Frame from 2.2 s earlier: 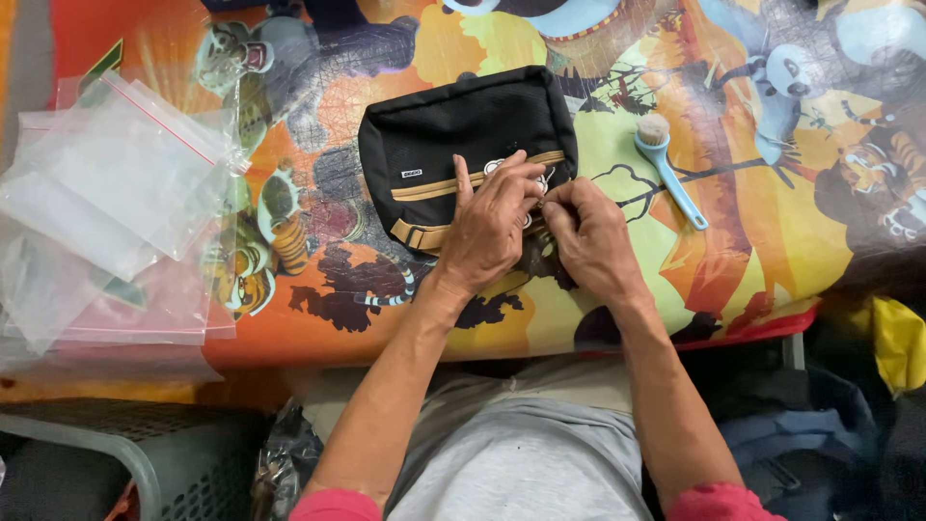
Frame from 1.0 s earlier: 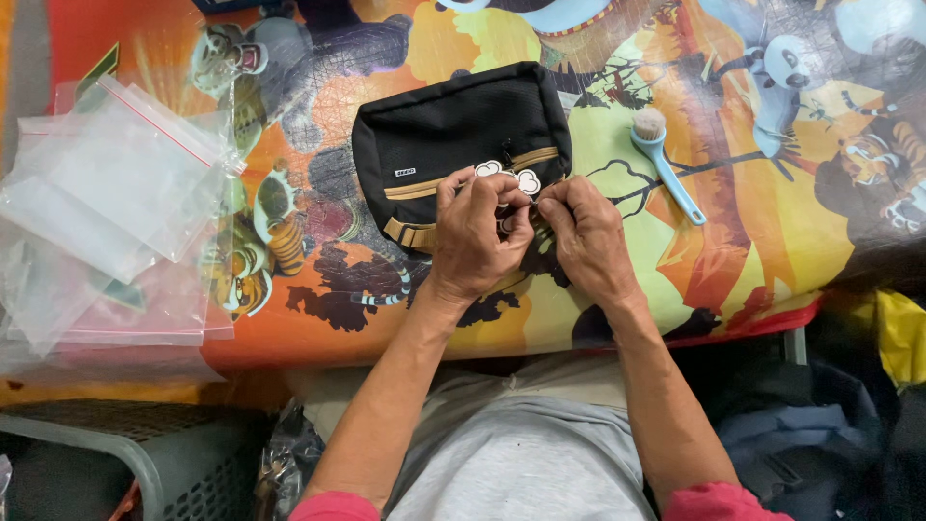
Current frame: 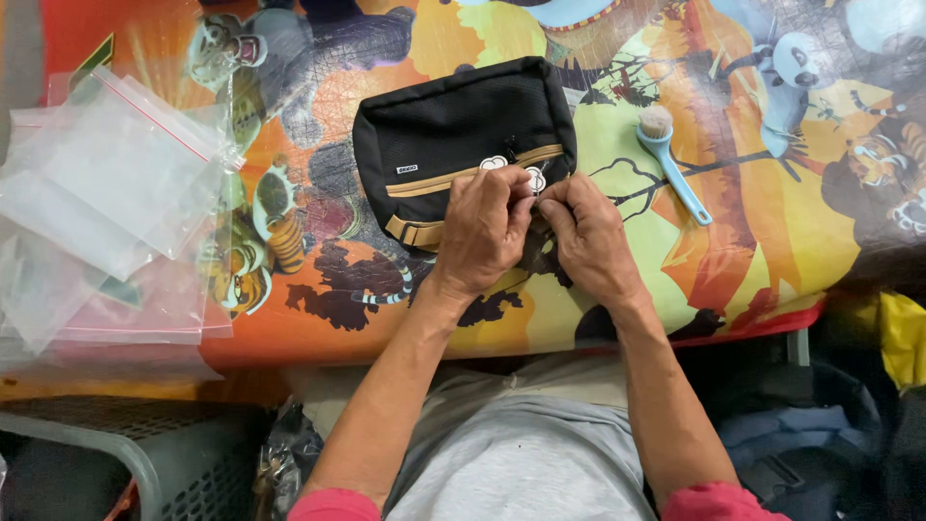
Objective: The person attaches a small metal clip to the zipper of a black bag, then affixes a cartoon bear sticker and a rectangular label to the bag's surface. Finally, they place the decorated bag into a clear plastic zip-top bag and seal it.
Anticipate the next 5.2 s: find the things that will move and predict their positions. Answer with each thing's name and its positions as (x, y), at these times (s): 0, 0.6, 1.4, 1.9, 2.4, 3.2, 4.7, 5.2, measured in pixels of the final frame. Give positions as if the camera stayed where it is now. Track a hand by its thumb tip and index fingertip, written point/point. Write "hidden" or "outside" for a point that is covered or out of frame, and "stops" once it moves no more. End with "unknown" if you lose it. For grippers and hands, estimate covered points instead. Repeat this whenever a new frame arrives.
black pouch with tan zipper and strap: (464, 149) (465, 149) (463, 150) (463, 147) (470, 150) (473, 167) stops
cartoon bear and crossbones tag: (511, 182) (511, 182) (512, 185) (509, 182) (516, 187) (508, 220) stops
white rectangular NAWRI label: hidden hidden hidden hidden hidden hidden (472, 200) (462, 173)
left hand: (528, 196)/(529, 183) (529, 198)/(529, 191) (526, 193)/(534, 191) (509, 189)/(519, 183) (510, 183)/(512, 171) (400, 138)/(362, 118) (458, 160)/(449, 146) (429, 155)/(435, 150)
right hand: (549, 198)/(542, 205) (548, 198)/(543, 205) (552, 205)/(549, 208) (545, 214)/(546, 221) (538, 201)/(546, 184) (533, 81)/(543, 70) (457, 177)/(455, 175) (464, 194)/(464, 167)

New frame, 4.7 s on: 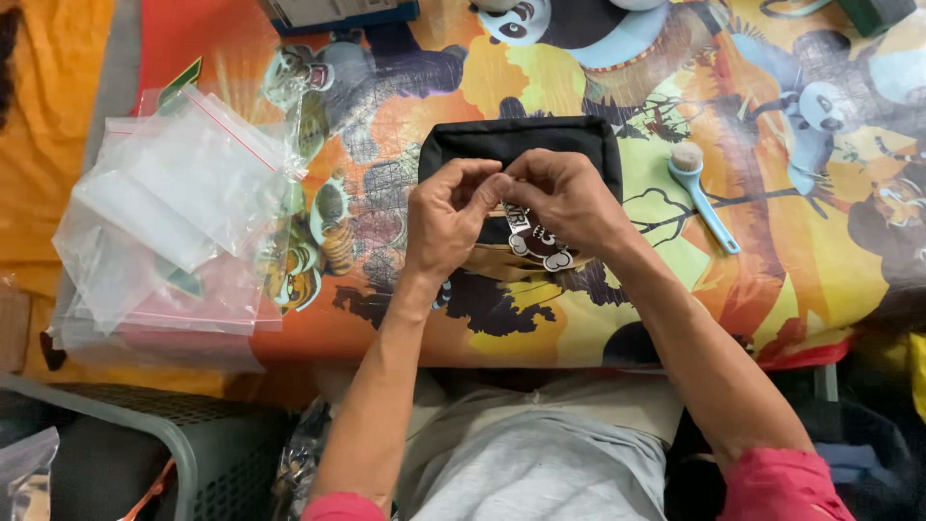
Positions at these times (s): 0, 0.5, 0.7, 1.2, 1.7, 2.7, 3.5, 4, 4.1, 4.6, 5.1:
black pouch with tan zipper and strap: (521, 191) (521, 191) (521, 191) (521, 191) (521, 191) (521, 191) (520, 190) (519, 193) (521, 193) (539, 191) (543, 193)
white rectangular NAWRI label: (515, 214) (507, 190) (507, 187) (509, 178) (500, 177) (487, 183) (497, 188) stops
left hand: (507, 177)/(499, 165) (479, 172)/(483, 169) (489, 182)/(495, 182) (486, 190)/(486, 175) (477, 192)/(478, 176) (469, 171)/(460, 163) (456, 204)/(458, 180) (455, 207)/(458, 181) (455, 206)/(456, 178) (425, 192)/(402, 159) (217, 196)/(227, 194)
right hand: (502, 193)/(500, 192) (507, 209)/(509, 185) (503, 199)/(509, 172) (522, 174)/(535, 157) (522, 174)/(524, 158) (519, 188)/(508, 178) (513, 196)/(509, 199) (559, 149)/(563, 139) (590, 159)/(608, 136) (615, 179)/(617, 144) (620, 184)/(626, 152)

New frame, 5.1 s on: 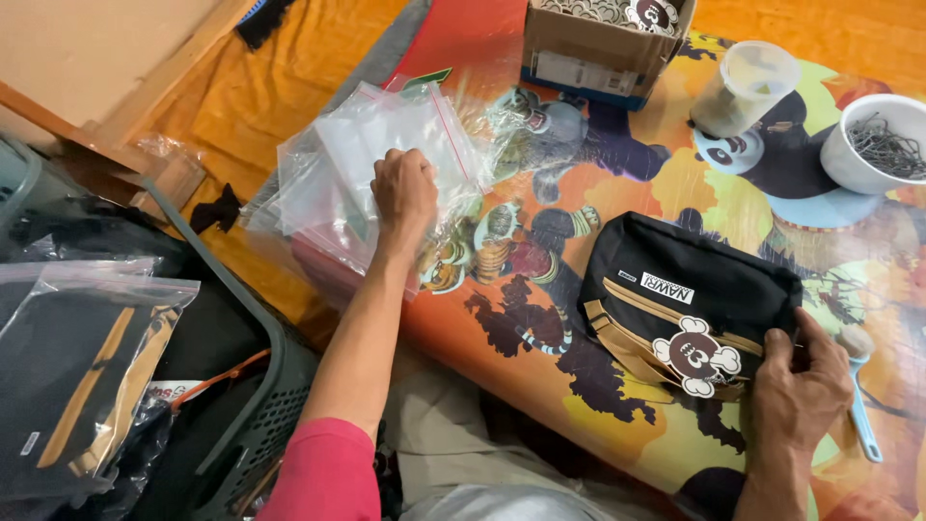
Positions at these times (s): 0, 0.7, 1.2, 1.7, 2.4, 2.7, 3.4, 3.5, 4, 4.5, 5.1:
black pouch with tan zipper and strap: (689, 304) (688, 304) (688, 304) (688, 304) (688, 304) (696, 305) (732, 331) (732, 332) (703, 329) (690, 315) (680, 315)
clear plastic zip-top bag: (412, 156) (406, 158) (380, 120) (518, 205) (518, 192) (526, 192) (553, 211) (558, 212) (551, 209) stops
left hand: (421, 174)/(428, 176) (411, 158)/(415, 158) (399, 135)/(409, 135) (515, 281)/(521, 269) (524, 207)/(533, 198) (560, 241)/(566, 242) (618, 282)/(650, 243) (612, 278)/(651, 244) (604, 278)/(650, 247) (607, 274)/(639, 238) (598, 271)/(638, 232)
right hand: (782, 334)/(800, 309) (643, 257)/(658, 230) (443, 218)/(448, 196) (587, 251)/(621, 223) (582, 255)/(614, 240) (590, 328)/(616, 290) (675, 369)/(671, 342) (665, 371)/(659, 345) (608, 331)/(615, 323) (573, 349)/(601, 313) (661, 387)/(707, 324)

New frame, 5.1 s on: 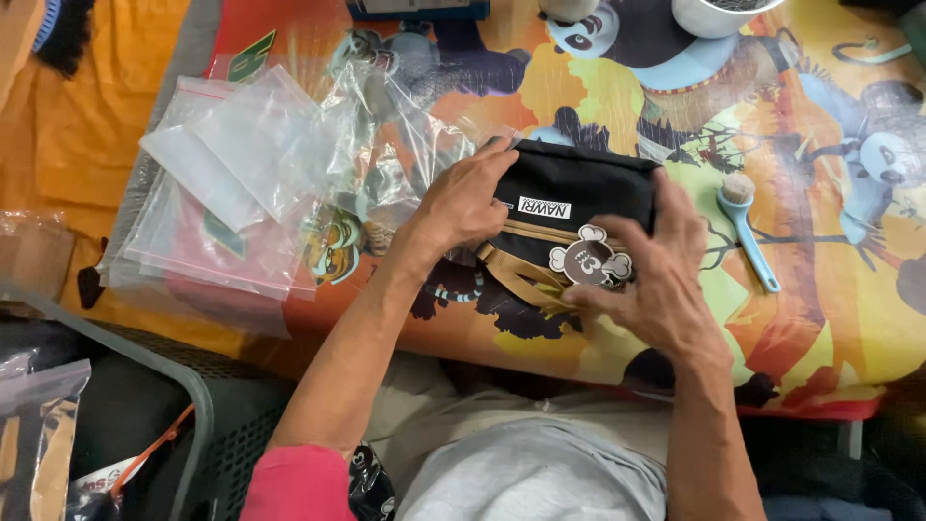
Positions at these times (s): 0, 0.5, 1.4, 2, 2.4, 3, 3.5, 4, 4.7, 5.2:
black pouch with tan zipper and strap: (564, 221) (569, 216) (573, 213) (577, 215) (573, 213) (554, 216) (545, 215) (542, 211) (546, 212) (553, 216)
left hand: (484, 203)/(513, 150) (488, 214)/(512, 166) (501, 212)/(519, 188) (514, 210)/(524, 181) (517, 191)/(506, 153) (526, 131)/(511, 143) (435, 192)/(409, 189) (437, 239)/(417, 241) (465, 251)/(425, 227) (473, 247)/(453, 207)
right hand: (564, 299)/(591, 222) (505, 265)/(486, 251) (520, 250)/(508, 246) (509, 252)/(513, 261) (567, 229)/(577, 212) (627, 229)/(649, 201) (635, 205)/(661, 179) (478, 262)/(488, 254) (477, 249)/(474, 236) (490, 215)/(511, 178)

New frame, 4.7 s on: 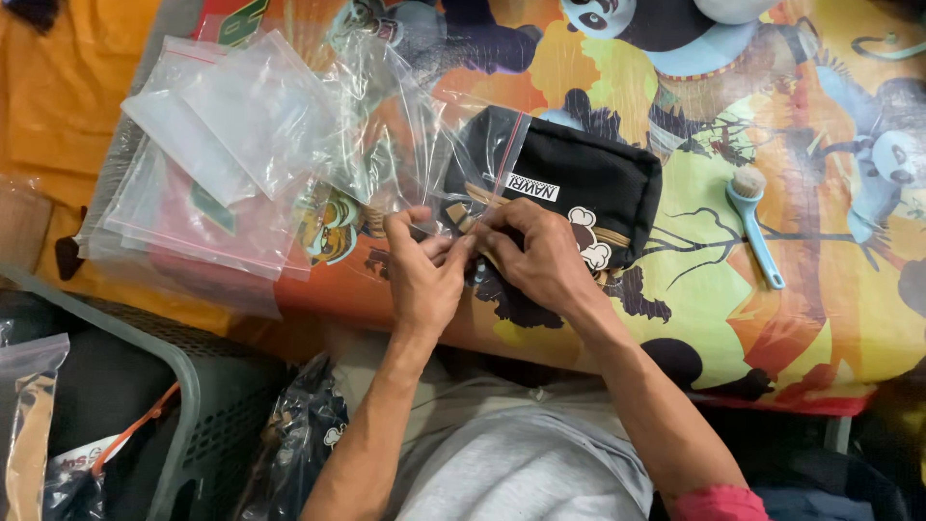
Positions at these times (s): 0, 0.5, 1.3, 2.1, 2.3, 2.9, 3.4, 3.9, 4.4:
black pouch with tan zipper and strap: (553, 200) (560, 204) (547, 202) (600, 226) (572, 226) (545, 221) (531, 219) (527, 215) (522, 212)
clear plastic zip-top bag: (422, 142) (429, 139) (427, 145) (464, 194) (443, 189) (441, 167) (444, 159) (445, 165) (435, 156)
left hand: (469, 237)/(428, 211) (479, 233)/(459, 190) (481, 242)/(464, 193) (545, 140)/(547, 110) (549, 141)/(543, 144) (555, 133)/(541, 146) (549, 153)/(536, 135) (525, 253)/(504, 239) (512, 238)/(513, 235)
right hand: (482, 235)/(480, 221) (497, 200)/(520, 162) (634, 220)/(655, 196) (702, 244)/(717, 220) (675, 239)/(697, 216) (626, 236)/(633, 227) (596, 299)/(611, 247) (586, 298)/(607, 256) (591, 274)/(605, 253)

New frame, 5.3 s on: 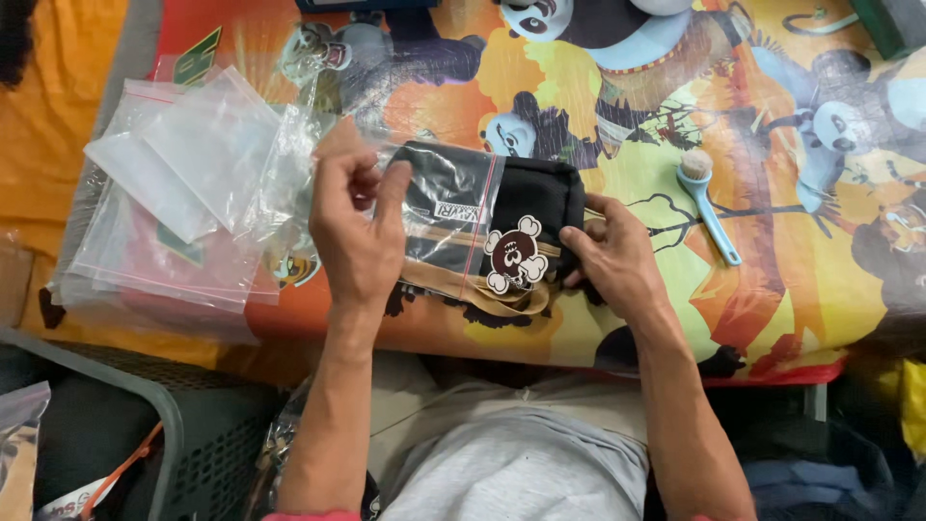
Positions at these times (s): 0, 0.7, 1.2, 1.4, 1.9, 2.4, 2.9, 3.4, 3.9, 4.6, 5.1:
black pouch with tan zipper and strap: (480, 226) (478, 233) (467, 220) (469, 219) (471, 217) (472, 218) (469, 217) (458, 216) (464, 210) (457, 208) (467, 205)
cartoon bear and crossbones tag: (515, 255) (515, 255) (520, 252) (525, 255) (511, 254) (499, 247) (492, 246) (494, 247) (486, 247) (488, 239) (506, 227)
clear plastic zip-top bag: (394, 191) (410, 207) (423, 202) (428, 201) (428, 202) (432, 202) (427, 203) (432, 205) (454, 211) (466, 215) (474, 206)
left hand: (401, 162)/(375, 158) (408, 230)/(432, 230) (425, 227)/(446, 225) (423, 228)/(446, 224) (438, 232)/(458, 226) (441, 230)/(457, 224) (461, 243)/(458, 233) (486, 244)/(470, 228) (545, 262)/(512, 233) (496, 263)/(504, 258) (531, 277)/(524, 223)
right hand: (562, 232)/(578, 202) (566, 253)/(581, 218) (553, 246)/(577, 202) (560, 256)/(574, 227) (541, 265)/(540, 258) (507, 275)/(539, 229) (569, 251)/(576, 227) (548, 248)/(561, 232) (526, 238)/(559, 223) (539, 212)/(573, 198) (601, 165)/(604, 169)

